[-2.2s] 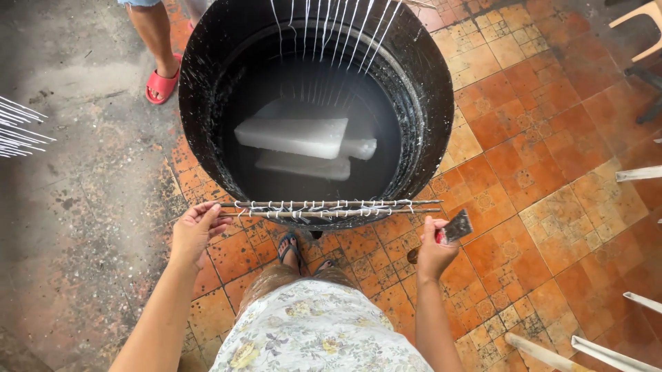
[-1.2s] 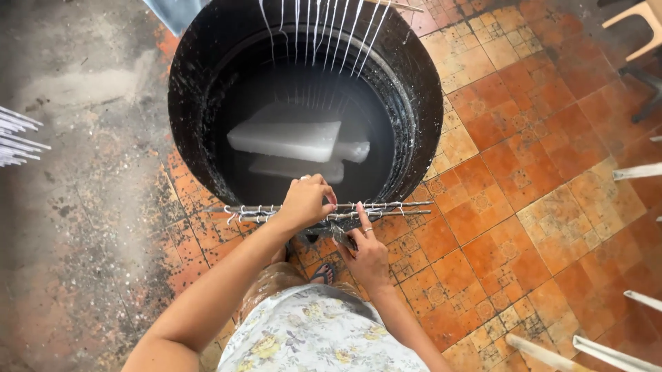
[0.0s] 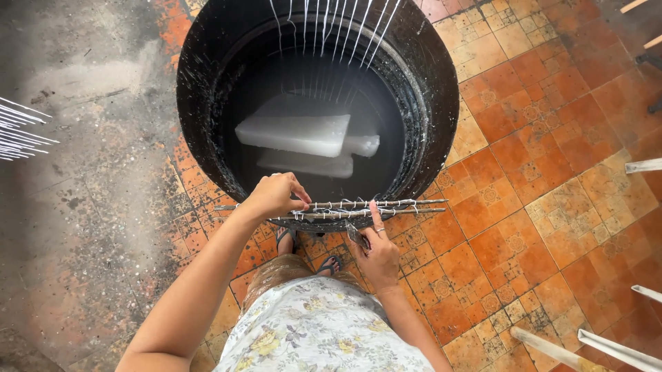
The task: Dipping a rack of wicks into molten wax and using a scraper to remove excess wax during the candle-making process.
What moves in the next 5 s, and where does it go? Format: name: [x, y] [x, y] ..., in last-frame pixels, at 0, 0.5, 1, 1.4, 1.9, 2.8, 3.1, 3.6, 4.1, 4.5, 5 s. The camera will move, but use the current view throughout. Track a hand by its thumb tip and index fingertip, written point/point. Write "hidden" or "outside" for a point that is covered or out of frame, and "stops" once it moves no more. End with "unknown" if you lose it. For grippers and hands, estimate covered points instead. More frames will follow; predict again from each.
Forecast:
wooden rod with white wicks: [331, 205] [336, 205] [334, 205] [335, 205] [333, 207] [327, 131] [339, 9] [316, 74] [329, 35] [321, 84] [328, 42]
wooden rod with white wicks: [333, 214] [333, 214] [333, 214] [333, 214] [333, 214] [339, 212] [331, 213] [331, 207] [334, 189] [339, 190] [340, 188]
red-handled metal scraper: [357, 237] [357, 239] [356, 239] [356, 239] [355, 239] [350, 238] [349, 237] [349, 232] [357, 215] [344, 209] [339, 206]
left hand: [306, 206]/[308, 201] [282, 204]/[282, 199] [259, 204]/[261, 199] [242, 207]/[243, 204] [280, 205]/[281, 201] [315, 140]/[315, 138] [320, 17]/[318, 11] [308, 71]/[309, 72] [316, 36]/[315, 37] [305, 80]/[306, 81] [313, 43]/[315, 42]
right hand: [352, 236]/[361, 243] [352, 238]/[360, 244] [354, 241]/[359, 244] [353, 240]/[359, 244] [352, 240]/[359, 244] [352, 239]/[357, 246] [345, 232]/[349, 238] [350, 230]/[348, 232] [351, 204]/[351, 215] [339, 203]/[347, 206] [332, 199]/[335, 206]

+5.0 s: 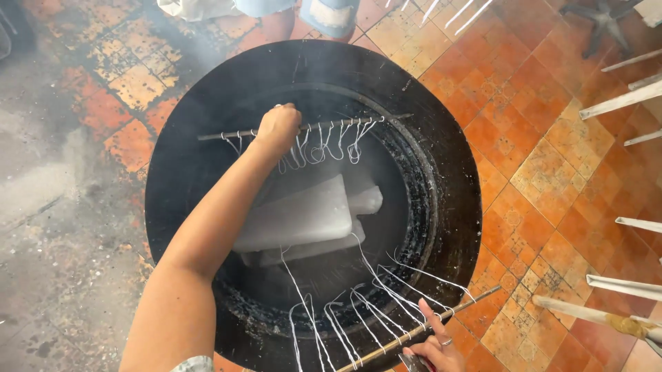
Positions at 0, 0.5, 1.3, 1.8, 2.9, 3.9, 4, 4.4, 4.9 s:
wooden rod with white wicks: [306, 126] [318, 161] [314, 152] [304, 91] [309, 148] [309, 149] [311, 142] [310, 145] [304, 133]
red-handled metal scraper: [415, 363] [416, 359] [419, 356] outside [404, 350] [396, 343] [397, 340] [398, 340] [401, 334]
left hand: [290, 131]/[291, 131] [304, 165]/[299, 163] [300, 158]/[297, 156] [291, 99]/[293, 91] [291, 154]/[291, 155] [300, 153]/[297, 153] [298, 147]/[297, 146] [296, 150]/[295, 150] [292, 136]/[295, 134]
right hand: [404, 355]/[409, 362] [407, 351]/[408, 342] [405, 346]/[412, 354] [409, 353]/[419, 370] [387, 338]/[393, 348] [385, 336]/[382, 335] [384, 338]/[381, 331] [381, 349]/[383, 322] [383, 343]/[382, 319]

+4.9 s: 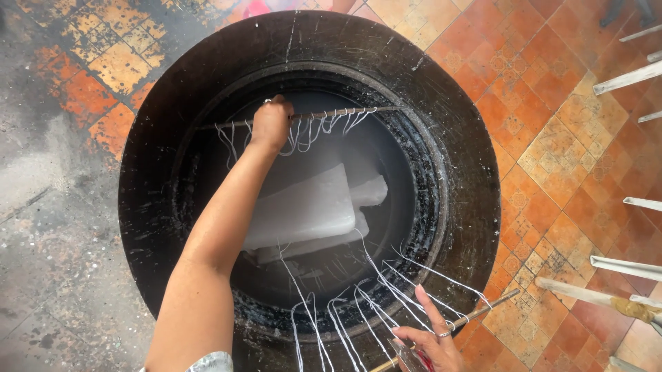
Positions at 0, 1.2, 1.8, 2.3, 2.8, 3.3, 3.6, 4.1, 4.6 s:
wooden rod with white wicks: [298, 118] [304, 130] [307, 129] [306, 139] [309, 114] [304, 134] [307, 136] [300, 139] [303, 140]
red-handled metal scraper: [411, 355] [406, 349] [401, 344] [403, 344] [405, 351] [403, 344] [397, 343] stops
left hand: [285, 121]/[288, 119] [289, 131]/[290, 132] [292, 131]/[293, 133] [291, 142]/[291, 143] [285, 117]/[293, 115] [290, 135]/[292, 134] [289, 136]/[294, 137] [287, 141]/[289, 141] [291, 142]/[290, 142]
right hand: [391, 367]/[389, 335] [399, 348]/[387, 329] [391, 347]/[383, 325] [394, 347]/[385, 325] [389, 359]/[385, 328] [392, 347]/[384, 322] [390, 345]/[381, 320] [392, 343]/[379, 323] [387, 341]/[379, 318]

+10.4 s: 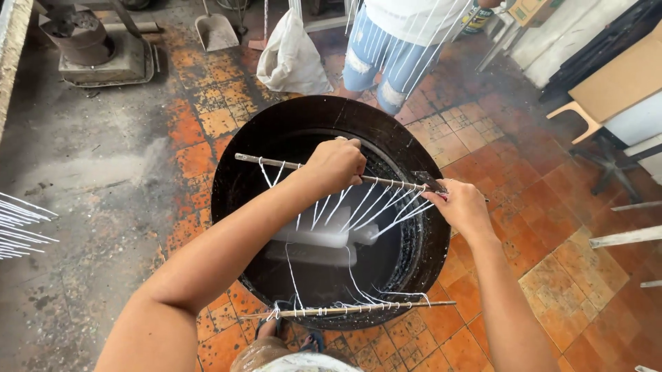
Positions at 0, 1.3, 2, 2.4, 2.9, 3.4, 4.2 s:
wooden rod with white wicks: [343, 175] [360, 181] [375, 185] [388, 170] [396, 127] [370, 147] [388, 127]
red-handled metal scraper: [430, 185] [452, 189] [450, 224] [427, 216] [396, 225] [437, 188] [374, 222]
left hand: [356, 181]/[357, 172] [278, 166]/[282, 163] [266, 175]/[269, 176] [258, 167]/[264, 167] [236, 135]/[243, 136] [236, 157]/[243, 158] [229, 140]/[235, 147]
right hand: [425, 194]/[434, 187] [442, 204]/[454, 194] [447, 233]/[448, 234] [425, 221]/[430, 222] [394, 236]/[400, 233] [430, 198]/[436, 198] [378, 238]/[383, 230]

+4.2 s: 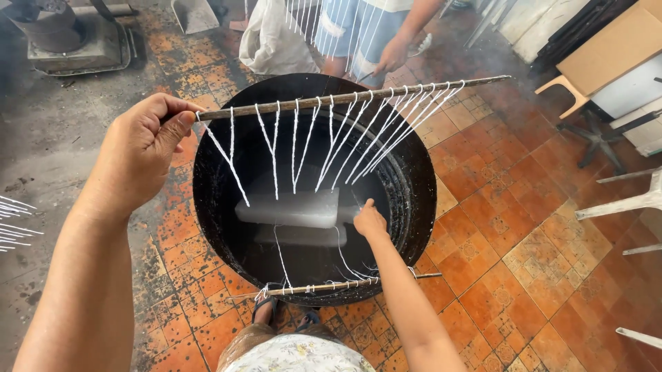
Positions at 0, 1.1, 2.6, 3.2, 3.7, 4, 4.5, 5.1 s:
wooden rod with white wicks: [357, 96] [345, 115] [355, 113] [361, 94] [356, 111] [360, 109] [363, 106] [366, 100]
red-handled metal scraper: [359, 202] [390, 160] [356, 159] [327, 202] [349, 155] [331, 191] [335, 218] [344, 201]
left hand: [190, 115]/[199, 122] [196, 135]/[207, 138] [205, 136]/[212, 138] [194, 123]/[205, 125] [204, 142]/[214, 141] [204, 141]/[215, 141] [202, 136]/[211, 136] [202, 136]/[212, 136]
right hand: [363, 216]/[368, 209] [384, 175]/[391, 173] [354, 178]/[360, 167] [329, 216]/[333, 208] [346, 176]/[352, 166] [333, 203]/[337, 195] [339, 225]/[344, 220] [344, 213]/[352, 204]

